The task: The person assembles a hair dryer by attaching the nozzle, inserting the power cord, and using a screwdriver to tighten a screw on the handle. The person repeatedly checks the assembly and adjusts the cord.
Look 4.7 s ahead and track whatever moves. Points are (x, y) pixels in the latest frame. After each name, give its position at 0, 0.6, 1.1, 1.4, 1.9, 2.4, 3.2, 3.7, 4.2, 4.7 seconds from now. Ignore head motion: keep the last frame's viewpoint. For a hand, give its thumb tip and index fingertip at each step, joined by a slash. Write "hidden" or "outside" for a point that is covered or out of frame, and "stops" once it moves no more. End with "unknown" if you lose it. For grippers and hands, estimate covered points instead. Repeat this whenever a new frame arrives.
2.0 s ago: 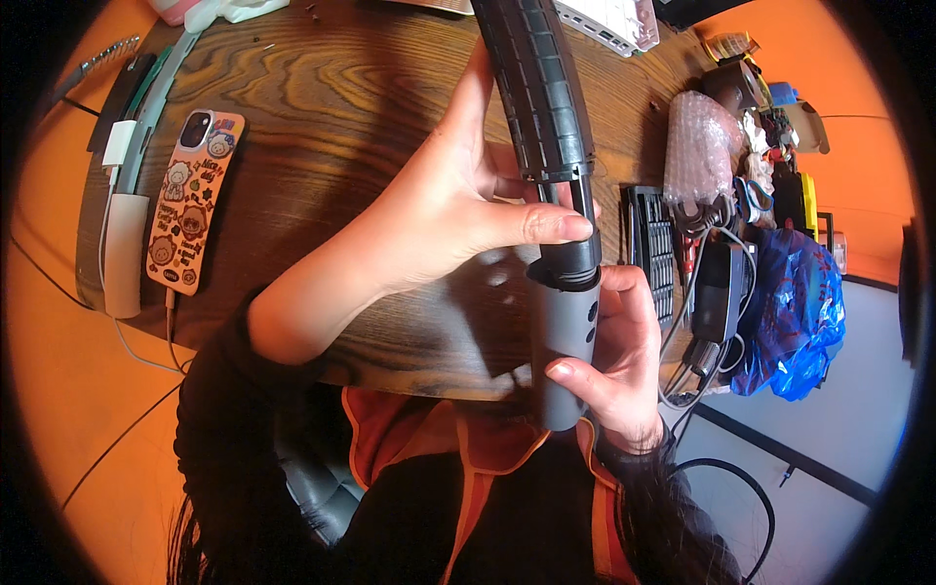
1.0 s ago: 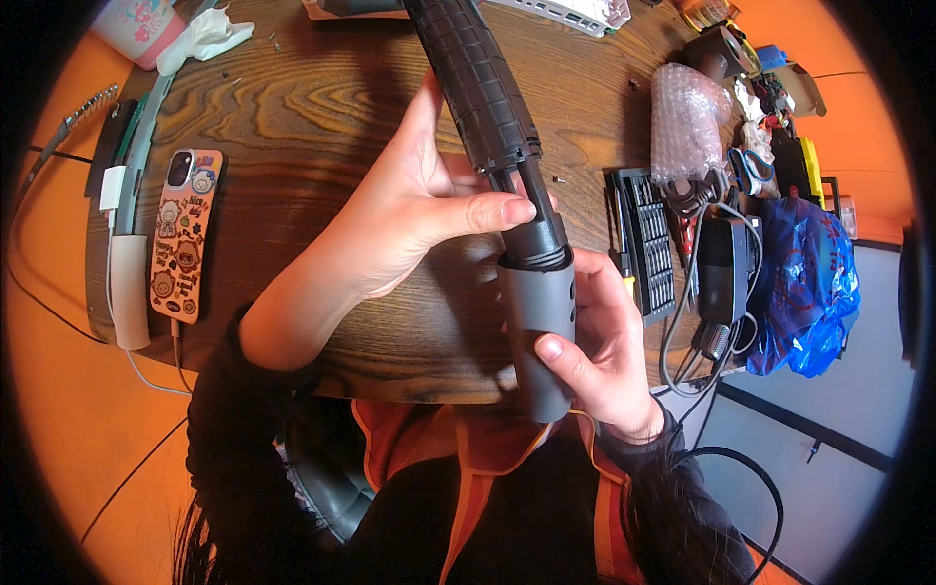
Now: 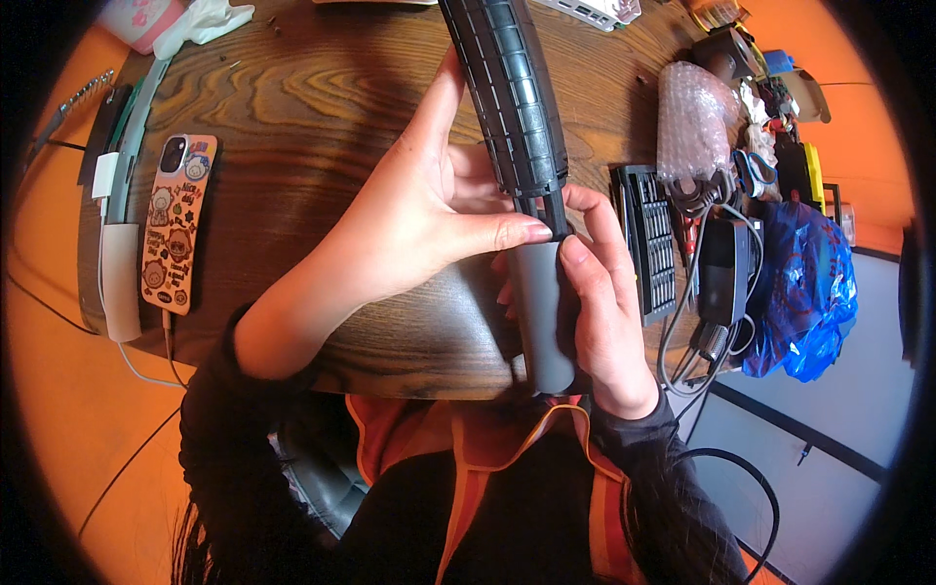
gray and pink hair dryer: (507, 80) (451, 100) (529, 106) (509, 112) (488, 112) (486, 120) (484, 105) (479, 100) (409, 98) (432, 127)
gray handle sleeve with two holes: (544, 312) (528, 340) (542, 308) (537, 307) (524, 313) (516, 285) (536, 318) (524, 305) (490, 317) (497, 306)
left hand: (528, 232)/(476, 56) (508, 124)/(483, 78) (555, 246)/(519, 121) (546, 142)/(543, 111) (519, 132)/(509, 122) (526, 147)/(522, 133) (467, 103)/(532, 120) (438, 87)/(535, 101) (456, 99)/(470, 125) (490, 140)/(505, 163)
right hand: (567, 235)/(542, 193) (552, 263)/(515, 219) (507, 307)/(592, 196) (492, 307)/(581, 186) (491, 326)/(572, 208) (491, 285)/(570, 172) (525, 364)/(509, 255) (490, 354)/(506, 248) (474, 361)/(474, 265) (468, 356)/(479, 247)

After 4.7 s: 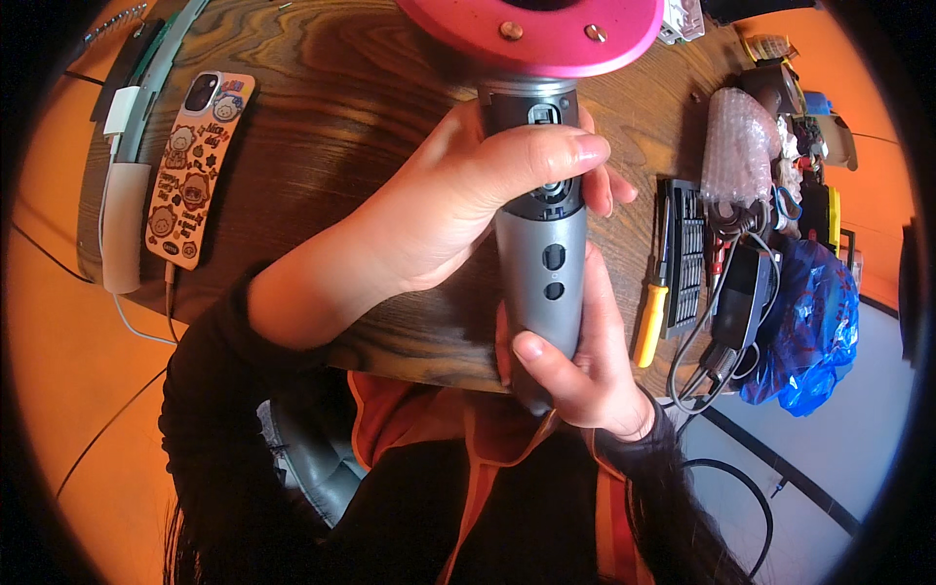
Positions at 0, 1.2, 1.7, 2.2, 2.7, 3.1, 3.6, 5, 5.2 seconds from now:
gray and pink hair dryer: (526, 102) (503, 88) (514, 94) (517, 117) (516, 104) (529, 112) (543, 113) (557, 110) (543, 118)
gray handle sleeve with two holes: (543, 300) (535, 292) (545, 294) (536, 295) (539, 279) (541, 292) (557, 296) (566, 303) (556, 300)
left hand: (595, 131)/(591, 157) (569, 132)/(561, 134) (574, 130)/(567, 128) (579, 182)/(575, 167) (575, 121)/(575, 129) (592, 143)/(584, 138) (602, 158)/(599, 150) (580, 161)/(597, 130) (566, 183)/(586, 135)
right hand: (510, 348)/(527, 236) (502, 338)/(523, 225) (518, 340)/(517, 233) (508, 325)/(528, 215) (523, 313)/(525, 227) (530, 317)/(521, 235) (544, 334)/(537, 242) (525, 342)/(545, 222) (516, 345)/(541, 226)

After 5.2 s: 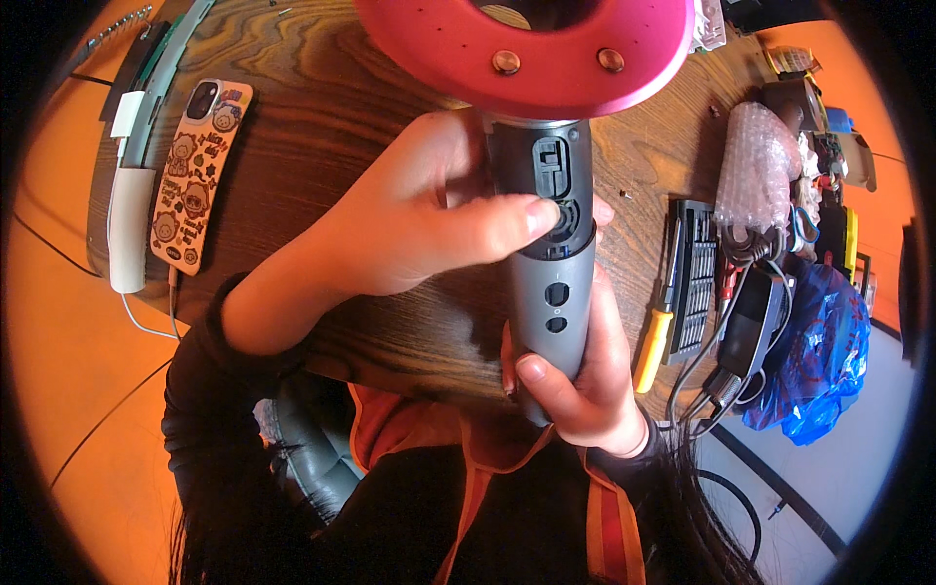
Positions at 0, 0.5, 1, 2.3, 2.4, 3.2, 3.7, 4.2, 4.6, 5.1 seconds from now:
gray and pink hair dryer: (538, 139) (529, 135) (521, 130) (491, 125) (501, 124) (421, 122) (443, 74) (458, 69) (455, 68) (365, 112)
gray handle sleeve with two holes: (551, 325) (547, 320) (541, 317) (550, 315) (548, 316) (543, 358) (566, 353) (592, 354) (601, 356) (563, 394)
left hand: (556, 215)/(588, 156) (556, 217)/(573, 162) (555, 159)/(583, 153) outside outside outside outside outside outside (149, 9)/outside
right hand: (507, 368)/(542, 245) (507, 366)/(537, 248) (504, 359)/(543, 241) (535, 355)/(520, 261) (543, 357)/(517, 266) (514, 420)/(503, 299) (546, 421)/(537, 312) (569, 428)/(571, 303) (588, 432)/(580, 311) (559, 459)/(530, 357)

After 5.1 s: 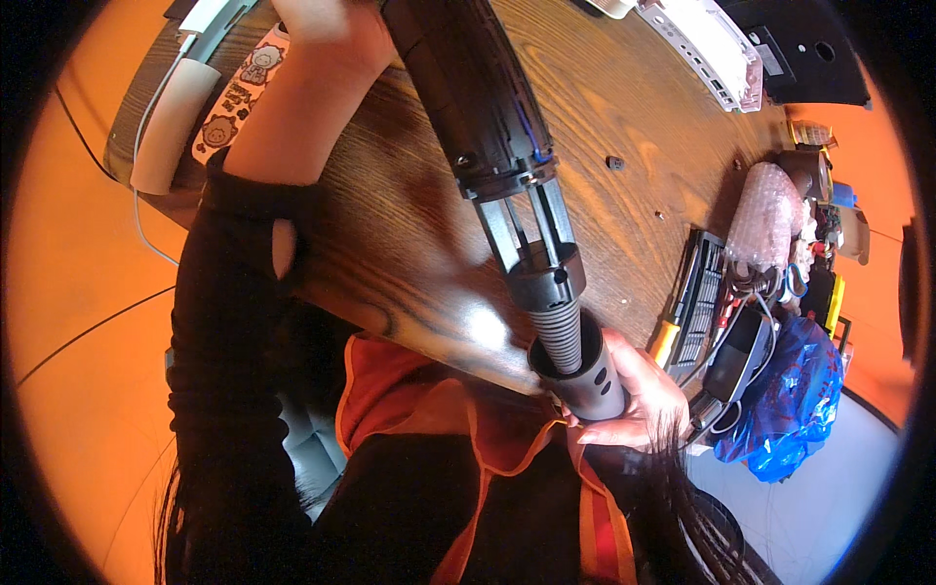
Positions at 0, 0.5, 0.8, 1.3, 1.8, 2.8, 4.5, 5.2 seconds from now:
gray and pink hair dryer: (468, 80) (463, 81) (483, 75) (589, 61) (591, 78) (598, 80) (614, 105) (730, 53)
gray handle sleeve with two holes: (585, 380) (580, 377) (584, 379) (637, 323) (629, 320) (640, 277) (624, 252) (681, 253)
left hand: outside outside outside outside outside outside outside (714, 240)/(708, 160)
right hand: (571, 444)/(560, 341) (570, 445)/(557, 340) (573, 442)/(561, 341) (639, 374)/(629, 274) (615, 375)/(619, 270) (600, 308)/(671, 238) (580, 307)/(659, 234) (648, 350)/(645, 219)

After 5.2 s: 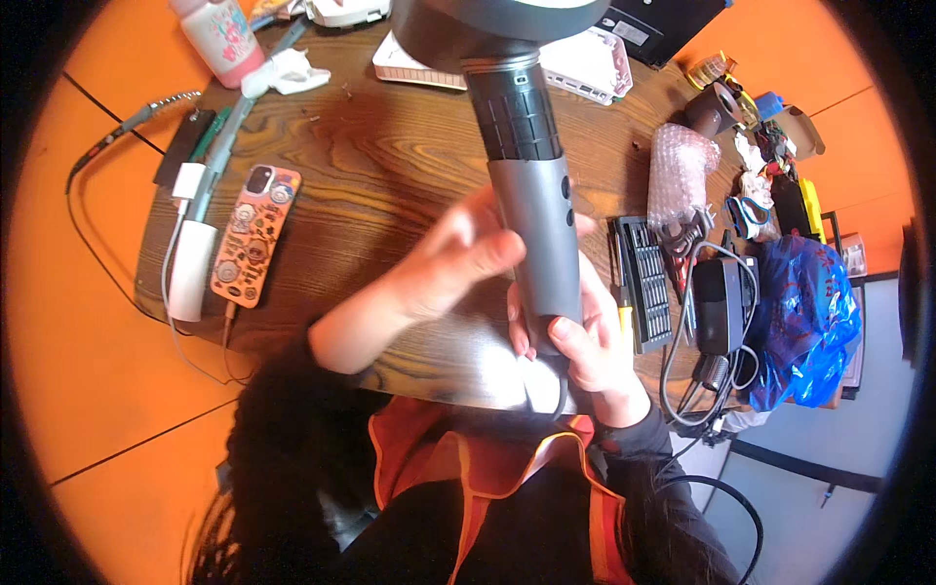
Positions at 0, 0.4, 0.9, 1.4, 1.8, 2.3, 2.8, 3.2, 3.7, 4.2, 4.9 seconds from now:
gray and pink hair dryer: (506, 85) (482, 157) (656, 226) (669, 233) (666, 240) (679, 245) (680, 242) (682, 242) (681, 239) (682, 248) (621, 258)
gray handle sleeve with two holes: (543, 246) (518, 316) (615, 345) (625, 357) (599, 333) (615, 358) (613, 356) (617, 367) (623, 359) (621, 364) (589, 359)
left hand: (514, 225)/(548, 167) (565, 301)/(546, 273) (614, 405)/(608, 344) (622, 414)/(625, 360) (621, 373)/(597, 323) (608, 379)/(628, 353) (624, 379)/(614, 339) (618, 364)/(635, 349) (647, 389)/(640, 357) (649, 393)/(636, 356) (615, 390)/(601, 346)
right hand: (551, 327)/(525, 236) (635, 268)/(626, 200) (703, 215)/(640, 174) (716, 229)/(649, 171) (714, 251)/(695, 184) (716, 226)/(665, 170) (726, 247)/(683, 171) (726, 229)/(660, 157) (722, 238)/(675, 204) (731, 262)/(668, 217) (619, 248)/(582, 245)

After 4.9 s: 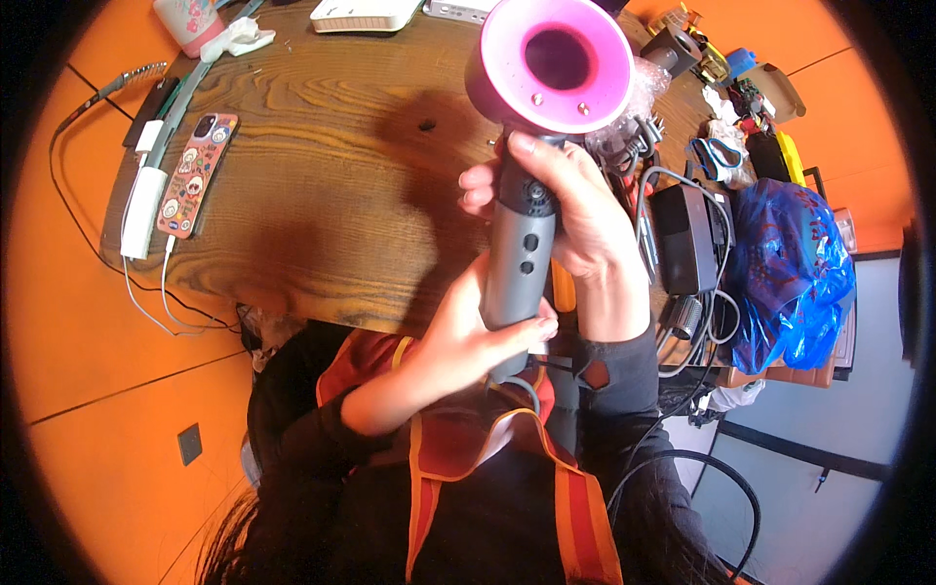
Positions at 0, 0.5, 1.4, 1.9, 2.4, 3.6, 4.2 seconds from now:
gray and pink hair dryer: (535, 154) (525, 143) (576, 143) (550, 150) (659, 113) (539, 246) (459, 464)
gray handle sleeve with two holes: (516, 281) (507, 278) (537, 301) (535, 308) (626, 174) (510, 408) (248, 368)
left hand: (549, 316)/(533, 269) (538, 322)/(532, 310) (556, 367)/(545, 340) (561, 365)/(547, 343) (508, 352)/(520, 299) (469, 492)/(369, 434) (110, 330)/(142, 312)
right hand: (520, 132)/(487, 142) (504, 133)/(468, 151) (603, 116)/(552, 130) (566, 134)/(511, 148) (697, 80)/(673, 92) (682, 168)/(628, 173) (481, 288)/(392, 304)

